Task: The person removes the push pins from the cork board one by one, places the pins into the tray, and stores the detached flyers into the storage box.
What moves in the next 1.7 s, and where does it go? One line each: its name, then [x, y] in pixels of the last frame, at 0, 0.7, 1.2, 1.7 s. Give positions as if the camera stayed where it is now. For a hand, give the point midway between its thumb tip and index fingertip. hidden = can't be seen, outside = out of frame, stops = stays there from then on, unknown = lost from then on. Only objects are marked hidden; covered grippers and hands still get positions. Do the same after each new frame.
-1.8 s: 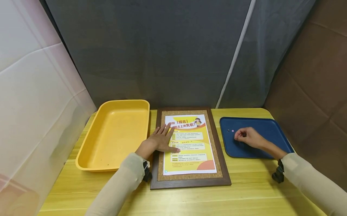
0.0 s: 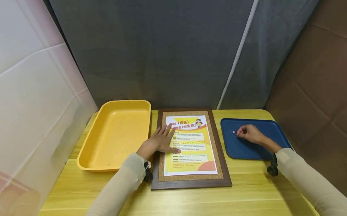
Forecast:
right hand: [230, 136] [226, 133] [216, 137] [207, 140]

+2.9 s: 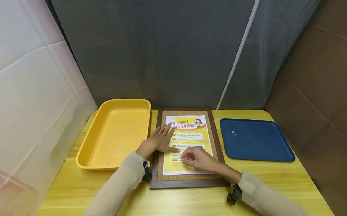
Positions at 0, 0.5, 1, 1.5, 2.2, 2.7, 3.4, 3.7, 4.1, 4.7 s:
right hand: [175, 160] [165, 167] [161, 170] [160, 170] [160, 170] [161, 170] [161, 171] [161, 173] [162, 172] [165, 171]

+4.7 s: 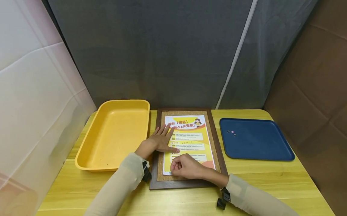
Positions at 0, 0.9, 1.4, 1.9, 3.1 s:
pale blue push pin: [171, 172] [182, 164] [188, 161] [192, 158] [203, 148]
right hand: [165, 172] [176, 163] [181, 158] [185, 155] [196, 147]

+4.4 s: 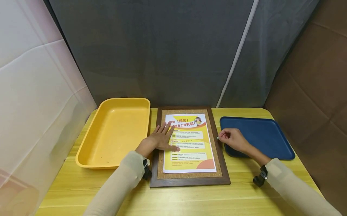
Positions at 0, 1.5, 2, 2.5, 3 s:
pale blue push pin: [218, 138] [232, 136] [231, 136] hidden hidden
right hand: [211, 138] [225, 136] [225, 135] [215, 131] [205, 128]

